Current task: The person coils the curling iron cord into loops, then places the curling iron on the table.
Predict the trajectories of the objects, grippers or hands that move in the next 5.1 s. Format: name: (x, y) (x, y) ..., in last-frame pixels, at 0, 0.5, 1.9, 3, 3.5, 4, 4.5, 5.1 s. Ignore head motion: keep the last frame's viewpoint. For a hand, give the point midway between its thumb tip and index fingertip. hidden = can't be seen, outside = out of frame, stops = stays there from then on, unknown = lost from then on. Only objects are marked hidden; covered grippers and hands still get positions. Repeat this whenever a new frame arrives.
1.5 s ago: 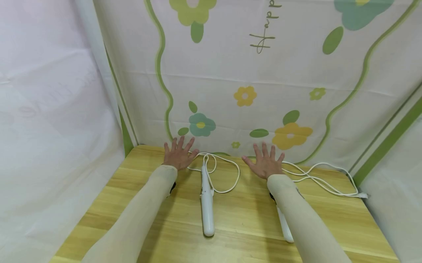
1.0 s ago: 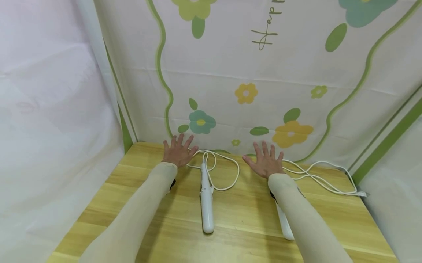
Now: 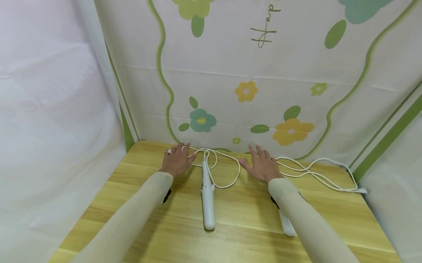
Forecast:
white curling iron: (208, 194) (208, 194) (208, 194) (208, 192) (207, 191) (199, 190) (192, 186) (188, 193)
left hand: (191, 149) (193, 157) (195, 191) (208, 211) (207, 210) (195, 206) (182, 204) (173, 206)
right hand: (246, 153) (245, 155) (240, 165) (234, 175) (231, 177) (227, 178) (226, 178) (224, 174)

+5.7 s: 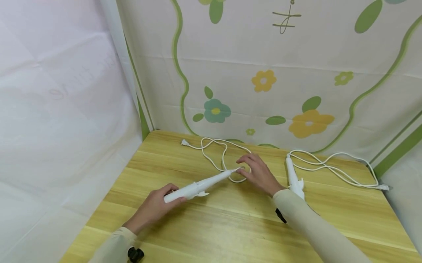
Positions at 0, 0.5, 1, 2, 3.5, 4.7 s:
white curling iron: (197, 188) (190, 186) (186, 184) (192, 167) (191, 162) (205, 188)
white curling iron power cord: (234, 164) (236, 166) (238, 169) (243, 169) (242, 177) (249, 177)
left hand: (183, 198) (175, 193) (169, 190) (175, 170) (176, 167) (188, 186)
right hand: (237, 169) (238, 176) (238, 183) (249, 176) (244, 185) (251, 177)

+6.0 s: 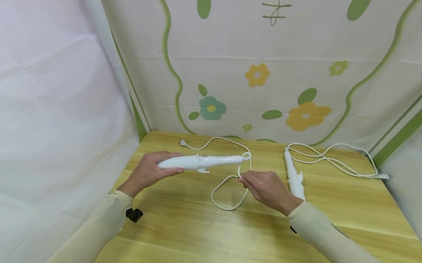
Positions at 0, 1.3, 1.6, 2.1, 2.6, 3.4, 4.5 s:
white curling iron: (198, 161) (188, 147) (194, 161) (199, 188) (201, 193) (199, 169) (198, 162)
white curling iron power cord: (240, 177) (242, 175) (244, 174) (244, 173) (245, 169) (246, 173) (242, 177)
left hand: (180, 165) (171, 155) (178, 165) (184, 188) (184, 192) (182, 172) (182, 167)
right hand: (243, 184) (244, 181) (246, 177) (243, 175) (245, 169) (242, 176) (242, 181)

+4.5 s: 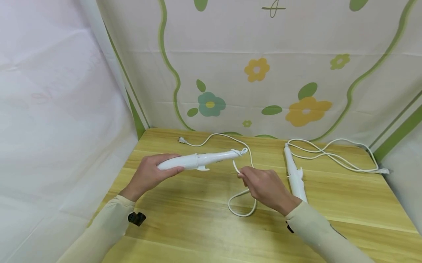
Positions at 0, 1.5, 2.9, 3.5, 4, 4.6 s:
white curling iron: (197, 160) (198, 181) (196, 179) (193, 166) (195, 160) (192, 155)
white curling iron power cord: (241, 174) (244, 167) (249, 175) (234, 181) (235, 178) (235, 176)
left hand: (181, 165) (182, 183) (178, 180) (177, 171) (179, 167) (176, 163)
right hand: (242, 179) (243, 169) (233, 188) (232, 189) (235, 186) (234, 184)

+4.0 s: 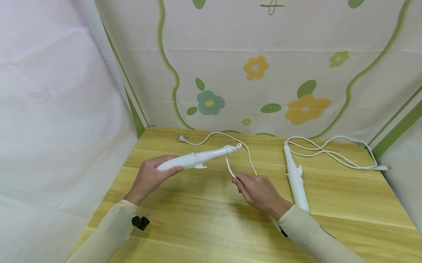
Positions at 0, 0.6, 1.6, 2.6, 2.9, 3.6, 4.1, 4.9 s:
white curling iron: (194, 159) (192, 154) (190, 156) (197, 195) (196, 191) (195, 170) (195, 163) (189, 157)
left hand: (179, 165) (176, 162) (174, 163) (181, 194) (179, 191) (178, 174) (178, 168) (173, 165)
right hand: (235, 184) (234, 182) (237, 181) (241, 174) (236, 182) (231, 191) (232, 182) (236, 187)

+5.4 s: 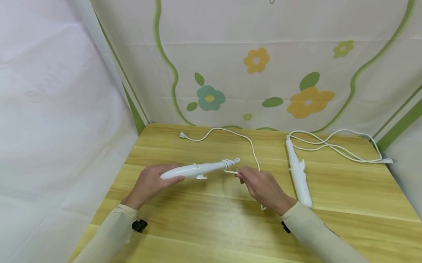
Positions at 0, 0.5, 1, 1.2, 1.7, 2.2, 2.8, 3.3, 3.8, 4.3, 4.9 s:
white curling iron: (196, 169) (201, 186) (200, 193) (199, 192) (198, 190) (201, 176) (203, 170) (190, 155) (188, 157) (189, 159) (201, 180)
white curling iron power cord: (237, 172) (239, 173) (237, 175) (237, 176) (239, 186) (239, 173) (240, 168) (233, 172) (231, 173) (231, 176) (237, 173)
left hand: (181, 174) (186, 188) (184, 194) (182, 192) (181, 189) (184, 179) (185, 177) (173, 165) (171, 166) (172, 167) (184, 184)
right hand: (239, 179) (241, 176) (239, 178) (238, 180) (231, 193) (232, 189) (235, 183) (235, 184) (236, 185) (234, 187) (238, 179)

